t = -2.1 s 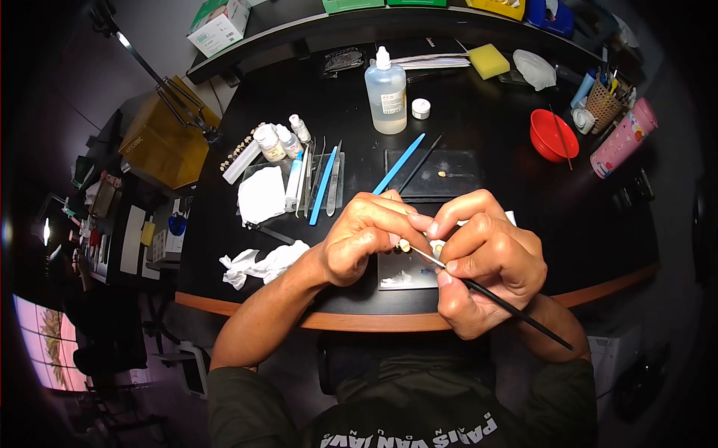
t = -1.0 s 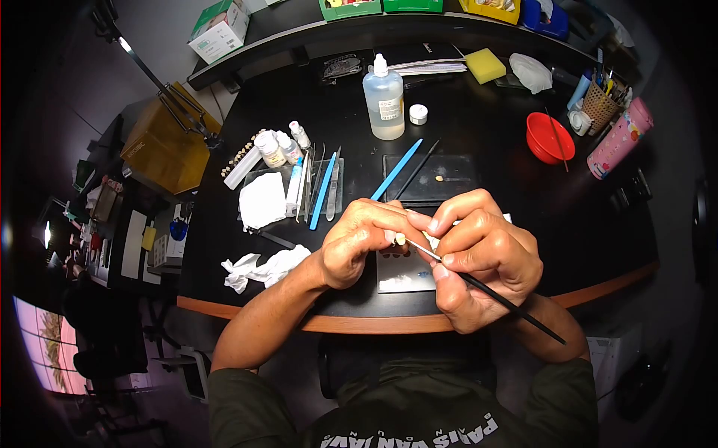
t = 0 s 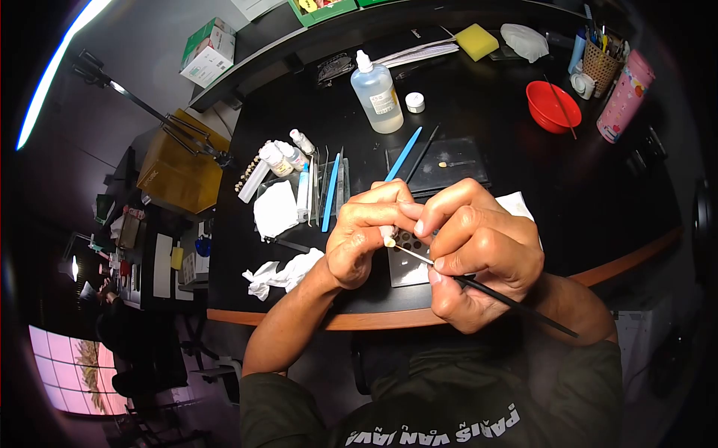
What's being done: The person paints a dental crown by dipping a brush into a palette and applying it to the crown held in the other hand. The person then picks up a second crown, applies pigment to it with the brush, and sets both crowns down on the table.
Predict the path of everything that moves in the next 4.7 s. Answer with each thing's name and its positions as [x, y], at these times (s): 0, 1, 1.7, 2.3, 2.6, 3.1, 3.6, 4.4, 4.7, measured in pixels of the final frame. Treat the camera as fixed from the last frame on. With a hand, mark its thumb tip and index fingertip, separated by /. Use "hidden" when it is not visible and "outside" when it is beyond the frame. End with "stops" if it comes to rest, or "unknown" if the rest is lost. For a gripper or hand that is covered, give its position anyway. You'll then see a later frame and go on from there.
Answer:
thin black paintbrush: [485, 289] [482, 289] [484, 289] [484, 290] [484, 288] [475, 285] [484, 274] [483, 270] [488, 275]
ivory dental crown: [389, 242] [392, 241] [393, 242] [395, 239] [399, 223] [400, 212] [402, 213] [403, 214] [399, 223]
left hand: [381, 243]/[424, 229] [383, 241]/[423, 228] [382, 243]/[424, 231] [382, 240]/[423, 229] [386, 230]/[424, 225] [386, 218]/[422, 219] [389, 220]/[429, 224] stops
right hand: [440, 265]/[451, 271] [436, 263]/[448, 268] [437, 264]/[451, 269] [438, 266]/[450, 272] [438, 265]/[447, 269] [430, 258]/[439, 263] [439, 247]/[453, 251] [439, 243]/[451, 248] [448, 254]/[460, 256]

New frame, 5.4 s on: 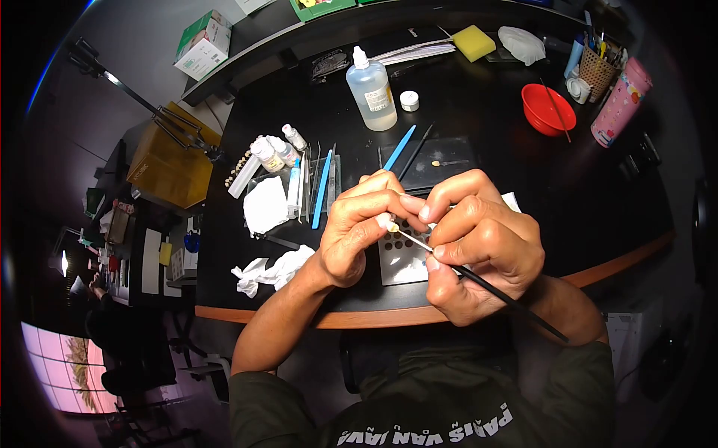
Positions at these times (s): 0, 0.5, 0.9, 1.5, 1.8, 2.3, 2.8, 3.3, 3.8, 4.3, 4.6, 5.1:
thin black paintbrush: [480, 281] [481, 280] [481, 281] [480, 280] [480, 279] [480, 278] [483, 280] [502, 255] [481, 264] [479, 238] [476, 255] [474, 261]
ivory dental crown: [393, 224] [393, 227] [393, 227] [393, 227] [394, 227] [394, 226] [394, 227] [400, 214] [396, 204] [403, 222] [403, 230] [403, 232]
metal tweezers: hidden hidden hidden hidden hidden hidden hidden [384, 204] [381, 198] [390, 214] [391, 222] [392, 224]
right hand: [435, 255]/[451, 260] [436, 254]/[452, 262] [434, 256]/[449, 261] [430, 254]/[445, 259] [431, 252]/[446, 257] [431, 253]/[446, 257] [435, 256]/[451, 259] [464, 241]/[467, 236] [435, 242]/[438, 241] [437, 231]/[442, 229] [439, 246]/[444, 243] [437, 248]/[447, 246]

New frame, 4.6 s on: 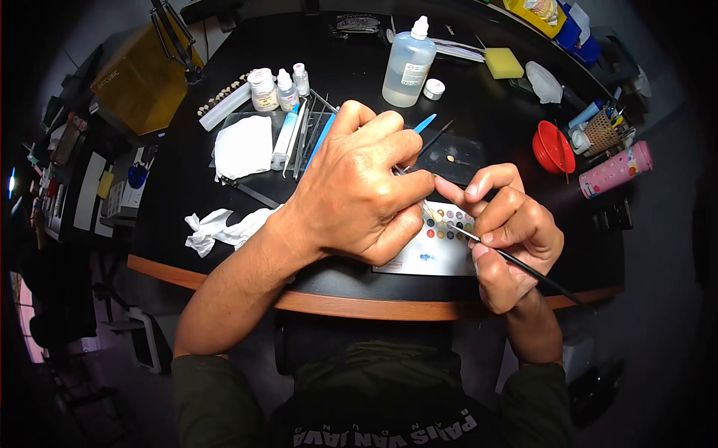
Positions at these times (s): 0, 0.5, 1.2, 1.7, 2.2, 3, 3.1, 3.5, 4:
thin black paintbrush: [517, 263] [512, 269] [513, 268] [512, 268] [516, 280] [525, 270] stops
right hand: [477, 245]/[489, 244] [473, 247]/[489, 248] [476, 250]/[488, 248] [475, 250]/[488, 249] [476, 258]/[490, 258] [484, 257]/[498, 252] stops

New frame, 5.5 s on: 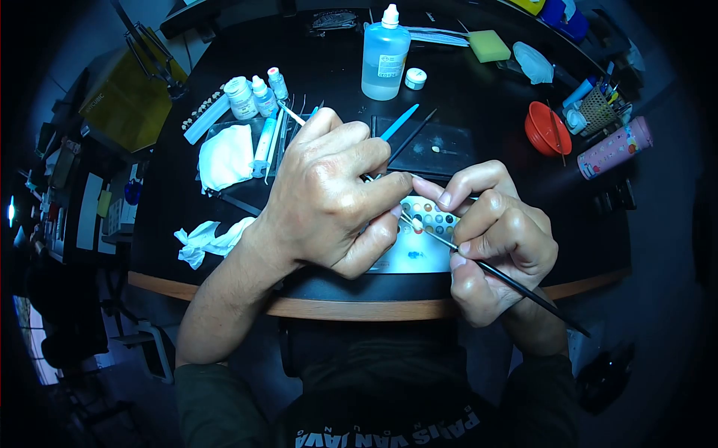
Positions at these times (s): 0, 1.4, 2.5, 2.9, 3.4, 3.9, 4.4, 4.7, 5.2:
thin black paintbrush: [505, 279] [512, 174] [531, 166] [423, 391] [316, 332] [310, 329] [312, 327] [312, 328] [294, 331]
ivory dental crown: [417, 224] [398, 173] [378, 87] [275, 353] [264, 347] [266, 346] [271, 347] [273, 347] [253, 353]
metal tweezers: [404, 215] [388, 167] hidden hidden hidden hidden hidden hidden hidden
small beige dental crown: [435, 149] [435, 149] [487, 138] [370, 405] [281, 347] [277, 348] [278, 348] [278, 349] [268, 357]
left hand: [387, 216]/[383, 196] [373, 169]/[374, 157] [359, 86]/[368, 87] [264, 352]/[272, 348] [257, 354]/[258, 351] [258, 353]/[259, 351] [263, 354]/[263, 350] [265, 354]/[265, 352] [249, 361]/[248, 355]
right hand: [457, 255]/[472, 255] [486, 129]/[483, 128] [490, 117]/[502, 125] [366, 407]/[398, 399] [289, 341]/[292, 336] [280, 345]/[290, 336] [283, 344]/[291, 335] [283, 346]/[291, 336] [270, 351]/[277, 341]

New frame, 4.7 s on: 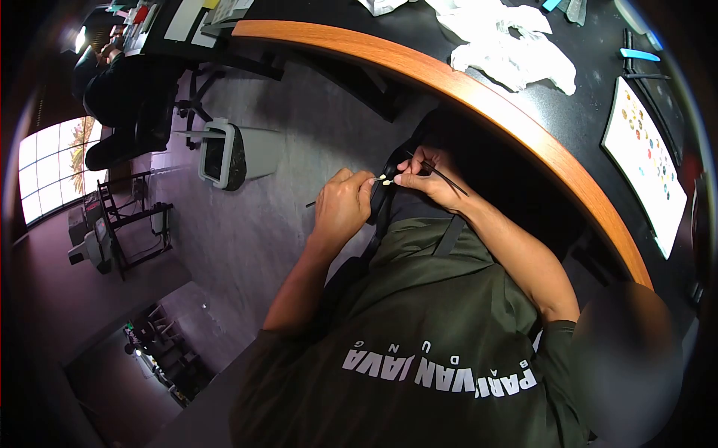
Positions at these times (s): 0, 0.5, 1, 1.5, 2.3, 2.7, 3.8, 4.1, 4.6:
thin black paintbrush: [443, 178] [422, 169] [386, 178] [389, 179] [392, 179] [501, 287] hidden hidden hidden
ivory dental crown: [383, 177] [354, 173] [330, 193] [336, 192] [339, 193] [328, 171] [659, 107] [658, 107] [660, 98]
small beige dental crown: [387, 183] [370, 185] [341, 196] [342, 197] [345, 196] [417, 305] hidden hidden hidden
left hand: [369, 180]/[369, 178] [344, 181]/[345, 173] [322, 202]/[323, 193] [328, 201]/[328, 193] [329, 200]/[330, 193] [307, 177]/[322, 160] [640, 76]/[653, 79] [638, 74]/[653, 76] unknown
right hand: [396, 180]/[413, 174] [377, 180]/[393, 172] [348, 192]/[366, 184] [351, 192]/[367, 186] [351, 192]/[369, 184] [437, 286]/[476, 284] unknown

